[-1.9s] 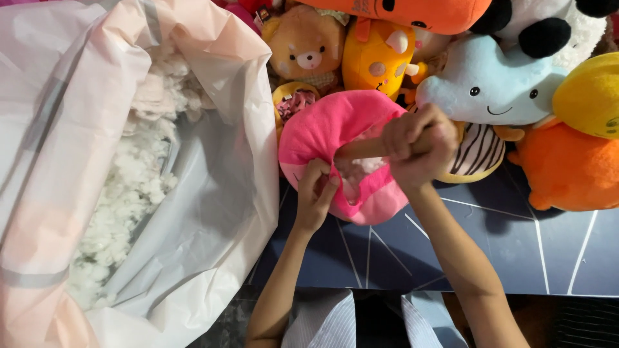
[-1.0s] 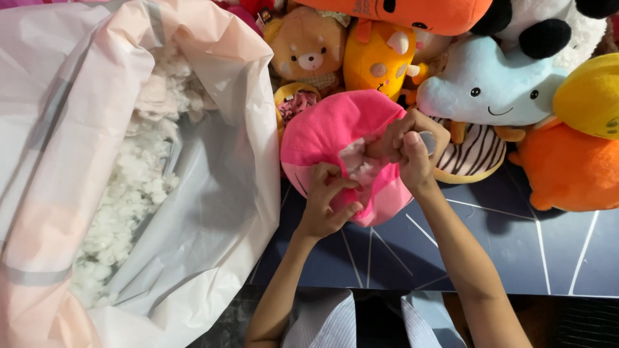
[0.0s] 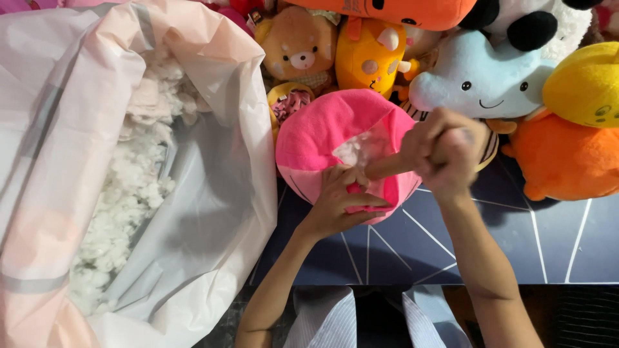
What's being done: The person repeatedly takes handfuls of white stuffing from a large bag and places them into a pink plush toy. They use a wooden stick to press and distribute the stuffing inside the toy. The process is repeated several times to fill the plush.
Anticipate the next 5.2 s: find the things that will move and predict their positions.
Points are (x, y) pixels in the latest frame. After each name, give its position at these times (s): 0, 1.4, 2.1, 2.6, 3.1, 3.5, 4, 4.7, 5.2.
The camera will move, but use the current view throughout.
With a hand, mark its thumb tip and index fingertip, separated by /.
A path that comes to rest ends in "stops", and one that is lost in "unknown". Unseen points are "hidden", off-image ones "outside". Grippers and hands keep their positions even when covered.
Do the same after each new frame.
pink plush toy: (348, 155) (357, 156) (338, 152) (341, 142) (339, 150) stops
wooden stick: (397, 164) (443, 150) stops
left hand: (384, 214)/(388, 205) (307, 139)/(316, 117) (273, 149)/(287, 114) (273, 127)/(284, 108) (264, 142)/(274, 108) (242, 155)/(243, 111) (125, 276)/(102, 251) (129, 297)/(116, 281) (140, 283)/(148, 240)
right hand: (453, 132)/(424, 157) (410, 141)/(410, 117) (403, 140)/(388, 132) (406, 115)/(389, 112) (418, 125)/(404, 106) (422, 129)/(407, 109) (332, 205)/(327, 195) (156, 214)/(130, 172) (155, 190)/(139, 168)

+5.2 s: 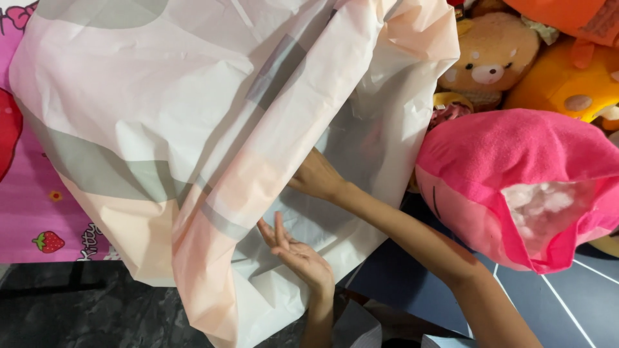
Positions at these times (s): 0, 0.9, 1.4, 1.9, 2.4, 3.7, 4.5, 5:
large bag of stuffing: (237, 147) (237, 147) (218, 133) (214, 148) (220, 150) (223, 154) (235, 156) (231, 156)
left hand: (274, 255)/(279, 212) (324, 264)/(317, 247) (212, 231)/(214, 189) (104, 234)/(79, 204) (153, 242)/(157, 205) (224, 252)/(228, 202) (226, 211)/(262, 150) (236, 206)/(249, 152)
right hand: (292, 166)/(287, 141) (352, 160)/(351, 128) (369, 40)/outside outside (402, 24)/outside (396, 46)/(374, 17) (379, 57)/(348, 45) (388, 47)/(368, 17)

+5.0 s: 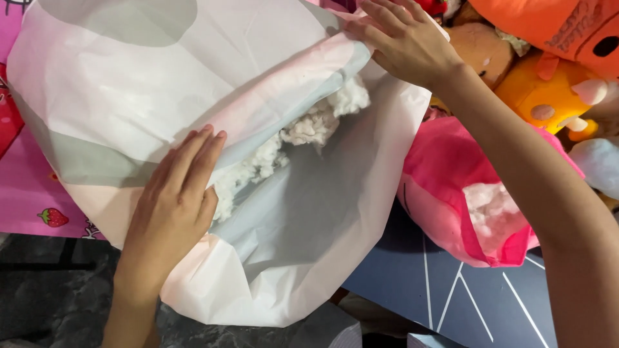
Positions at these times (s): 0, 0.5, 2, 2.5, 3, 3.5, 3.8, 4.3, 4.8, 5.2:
large bag of stuffing: (221, 147) (226, 147) (235, 157) (248, 148) stops
left hand: (211, 187)/(223, 135) (190, 188)/(227, 142) (202, 206)/(235, 157) (287, 285)/(280, 247) (275, 238)/(236, 217) (271, 258)/(247, 234) (260, 263)/(246, 235) (253, 258)/(237, 237) (269, 247)/(259, 225) (272, 246)/(262, 224)
right hand: (371, 51)/(351, 22) (362, 56)/(345, 31) (366, 64)/(354, 53) (337, 181)/(311, 148) (296, 204)/(279, 160) (271, 159)/(253, 143) (279, 156)/(266, 147) (342, 202)/(326, 204) (308, 225)/(289, 192) (330, 204)/(314, 195)

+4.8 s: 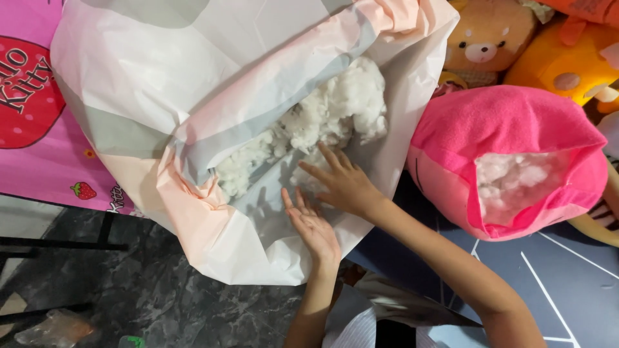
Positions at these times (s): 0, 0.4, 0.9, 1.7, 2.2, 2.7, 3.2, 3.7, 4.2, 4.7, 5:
pink plush toy: (508, 161) (508, 161) (508, 161) (494, 165) (496, 160) (498, 158) (501, 157) (502, 158) stops
handful of white stuffing: (312, 172) (322, 165) (372, 170) (502, 186) (481, 161) (506, 167) (492, 159) (507, 159) (497, 159) (505, 149) (522, 157)
left hand: (284, 211)/(276, 193) (287, 211)/(278, 193) (301, 197)/(292, 168) (466, 158)/(473, 142) (472, 159)/(482, 152) (475, 157)/(473, 156) (465, 159)/(476, 151) (491, 163)/(494, 152) (482, 158)/(496, 145) (484, 153)/(497, 149) (491, 170)/(489, 161)
right hand: (321, 196)/(304, 164) (343, 175)/(328, 167) (364, 161)/(366, 134) (512, 206)/(512, 185) (487, 166)/(506, 139) (496, 191)/(542, 135) (509, 142)/(493, 129) (531, 174)/(534, 131) (495, 158)/(516, 140) (507, 161)/(527, 133) (559, 160)/(564, 139)

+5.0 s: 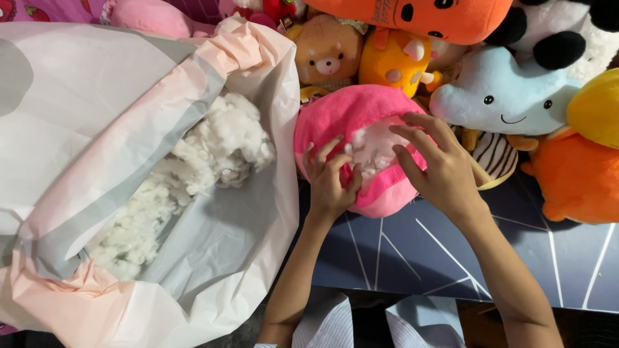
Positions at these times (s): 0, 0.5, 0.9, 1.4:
left hand: (359, 163)/(353, 157) (355, 171)/(359, 162) (295, 181)/(310, 141) (208, 247)/(191, 222)
right hand: (397, 143)/(391, 125) (413, 141)/(403, 136) (411, 150)/(401, 140) (260, 198)/(247, 157)

